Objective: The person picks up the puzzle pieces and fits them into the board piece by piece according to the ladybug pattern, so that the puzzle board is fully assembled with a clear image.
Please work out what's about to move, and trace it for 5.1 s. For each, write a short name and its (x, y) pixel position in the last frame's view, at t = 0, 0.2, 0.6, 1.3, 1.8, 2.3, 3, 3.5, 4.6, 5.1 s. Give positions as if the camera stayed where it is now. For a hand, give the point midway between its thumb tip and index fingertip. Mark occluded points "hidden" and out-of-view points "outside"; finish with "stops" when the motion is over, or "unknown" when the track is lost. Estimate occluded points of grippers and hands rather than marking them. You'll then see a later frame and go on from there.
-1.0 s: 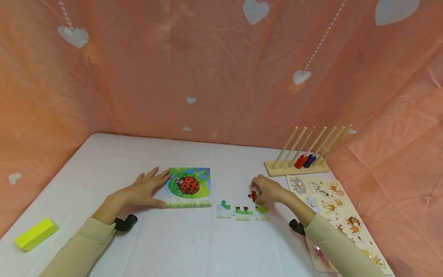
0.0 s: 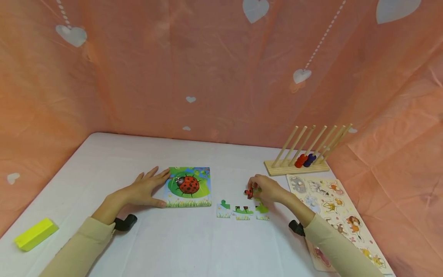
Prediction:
red and green ladybug puzzle piece: (252, 193) (248, 191) (227, 184) (200, 183) stops
right hand: (249, 193) (244, 190) (224, 181) (194, 182) (194, 184) (193, 184) (194, 185) (191, 188) (208, 198) (216, 207)

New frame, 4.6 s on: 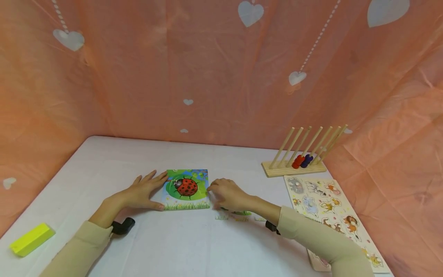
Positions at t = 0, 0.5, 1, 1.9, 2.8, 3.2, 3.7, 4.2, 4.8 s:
dark green and white corner puzzle piece: (221, 215) (221, 210) (221, 210) (221, 210) (178, 193) (173, 196) (173, 197) stops
right hand: (206, 200) (214, 209) (216, 209) (216, 210) (176, 189) (170, 191) (169, 193) (168, 195) (169, 197)

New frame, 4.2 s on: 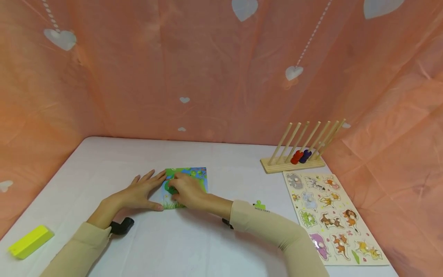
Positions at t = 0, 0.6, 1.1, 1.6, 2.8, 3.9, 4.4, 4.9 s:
puzzle piece with ladybug legs and grass: hidden hidden hidden hidden (241, 213) (239, 212) (231, 206) (205, 192)
right hand: (167, 195) (168, 197) (168, 198) (168, 202) (224, 204) (237, 214) (230, 206) (204, 194)

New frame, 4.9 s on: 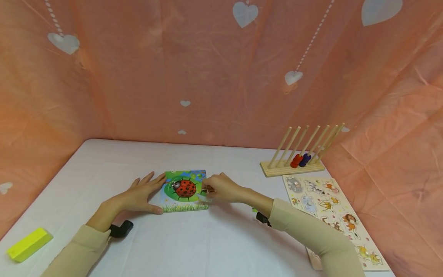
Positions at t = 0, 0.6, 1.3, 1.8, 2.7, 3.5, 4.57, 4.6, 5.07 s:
puzzle piece with ladybug legs and grass: (205, 195) (184, 199) (183, 200) (182, 201) (183, 202) stops
right hand: (203, 197) (182, 199) (179, 201) (178, 202) (177, 203) (177, 220) (215, 213) (221, 213) (255, 213)

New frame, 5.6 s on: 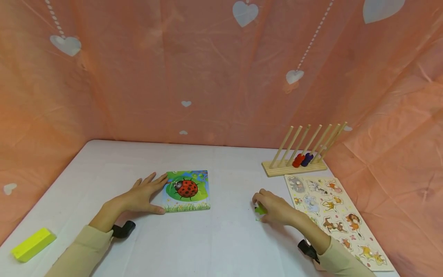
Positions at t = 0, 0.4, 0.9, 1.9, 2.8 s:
light green and white corner puzzle piece: (260, 212) (261, 213) (259, 214) (200, 198) hidden
right hand: (255, 214) (256, 215) (256, 211) (197, 194) unknown

